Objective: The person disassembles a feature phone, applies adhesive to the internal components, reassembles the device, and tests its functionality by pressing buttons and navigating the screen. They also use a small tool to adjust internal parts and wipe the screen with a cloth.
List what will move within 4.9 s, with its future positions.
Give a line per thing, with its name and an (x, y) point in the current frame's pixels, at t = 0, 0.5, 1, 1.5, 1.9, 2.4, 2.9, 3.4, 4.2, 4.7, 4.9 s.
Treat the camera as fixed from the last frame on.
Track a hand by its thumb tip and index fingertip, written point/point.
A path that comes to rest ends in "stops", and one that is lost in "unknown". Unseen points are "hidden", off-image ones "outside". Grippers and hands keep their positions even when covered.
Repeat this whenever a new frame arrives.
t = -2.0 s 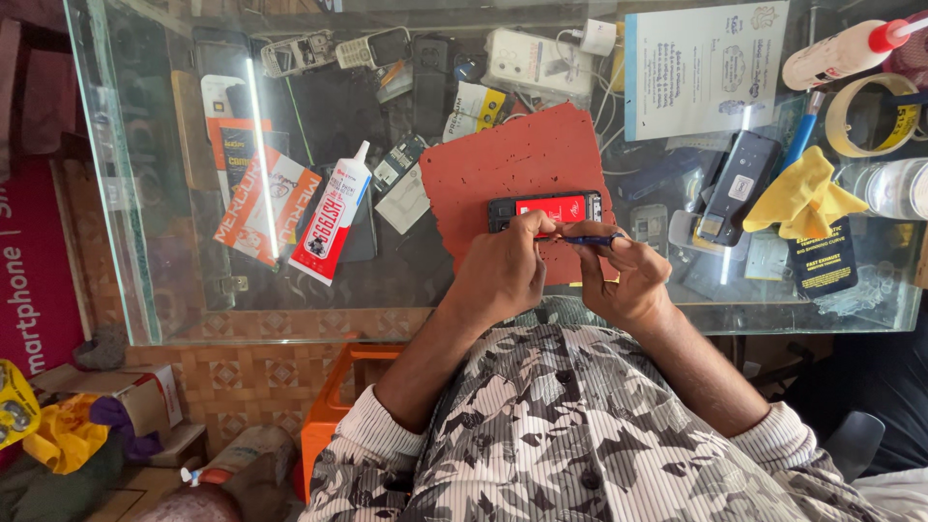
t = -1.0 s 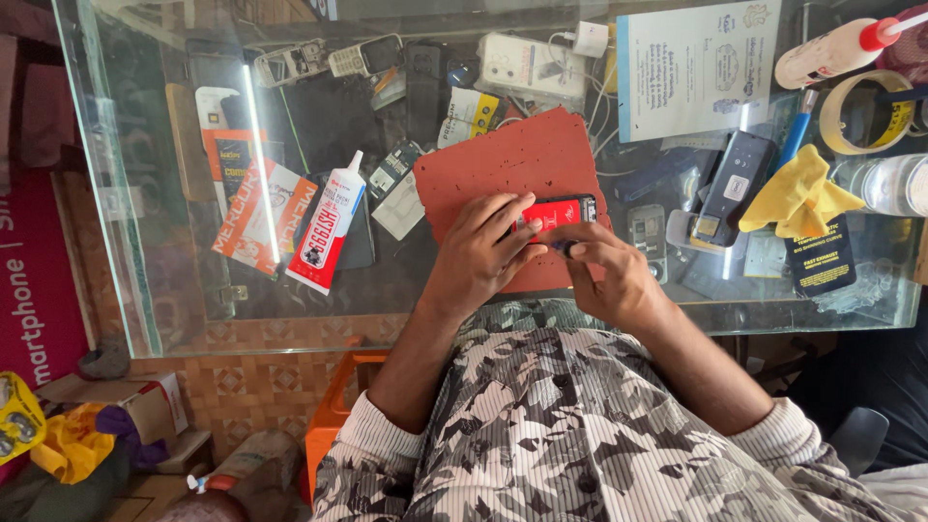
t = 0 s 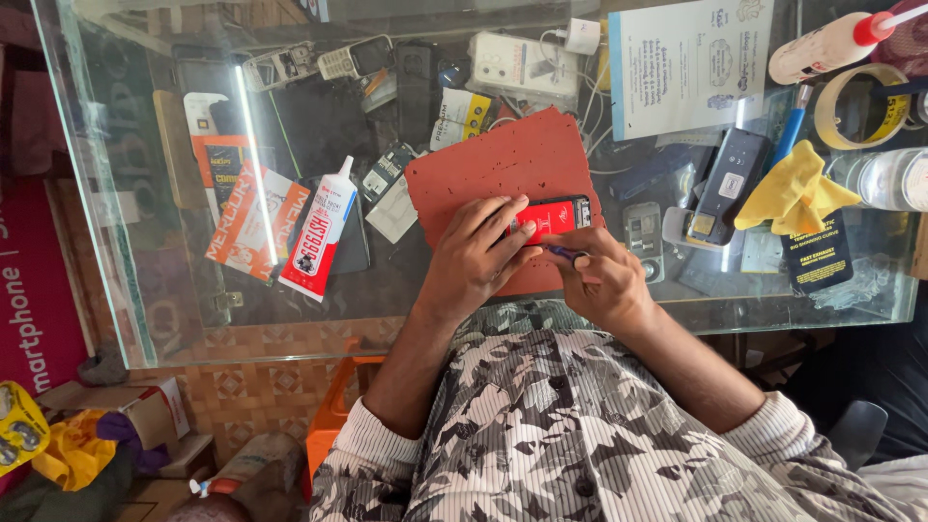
small blue screwdriver: (563, 252) (557, 249) (557, 253) (555, 258) (556, 255) (557, 254) (560, 259) (578, 225) (547, 219) (551, 206) (552, 204)
right hand: (544, 253)/(586, 254) (541, 259)/(575, 253) (539, 250)/(577, 253) (536, 258)/(563, 264) (533, 255)/(569, 261) (545, 257)/(579, 259) (548, 261)/(580, 269) (566, 230)/(607, 228) (536, 217)/(560, 214) (544, 204)/(568, 201) (537, 201)/(566, 199)

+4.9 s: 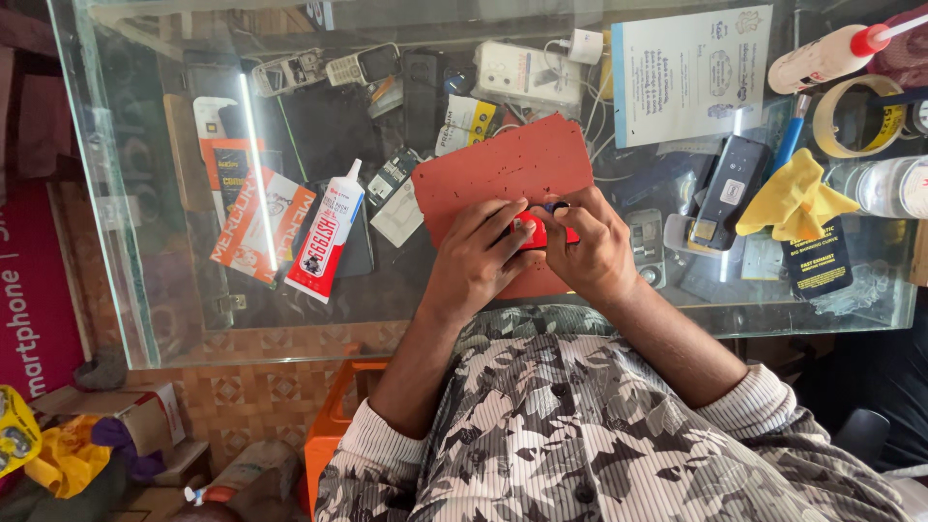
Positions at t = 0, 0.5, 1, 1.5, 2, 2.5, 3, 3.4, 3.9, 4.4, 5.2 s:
small blue screwdriver: (555, 209) (566, 198) (536, 208) (503, 213) (489, 220) (636, 179) (702, 220) (689, 226) (644, 282) (630, 278) (624, 242)
left hand: (540, 258)/(528, 226) (541, 257)/(526, 225) (520, 261)/(460, 196) (516, 258)/(462, 195) (508, 259)/(474, 211) (493, 197)/(479, 169) (507, 134)/(501, 137) (493, 151)/(487, 148) (559, 265)/(526, 241) (566, 265)/(537, 241) (559, 245)/(583, 222)
right hand: (541, 206)/(570, 204) (543, 201)/(575, 203) (534, 219)/(565, 202) (507, 226)/(521, 207) (497, 240)/(489, 230) (601, 185)/(668, 178) (668, 226)/(740, 220) (654, 231)/(728, 227) (616, 275)/(698, 284) (608, 272)/(672, 285) (623, 245)/(655, 251)

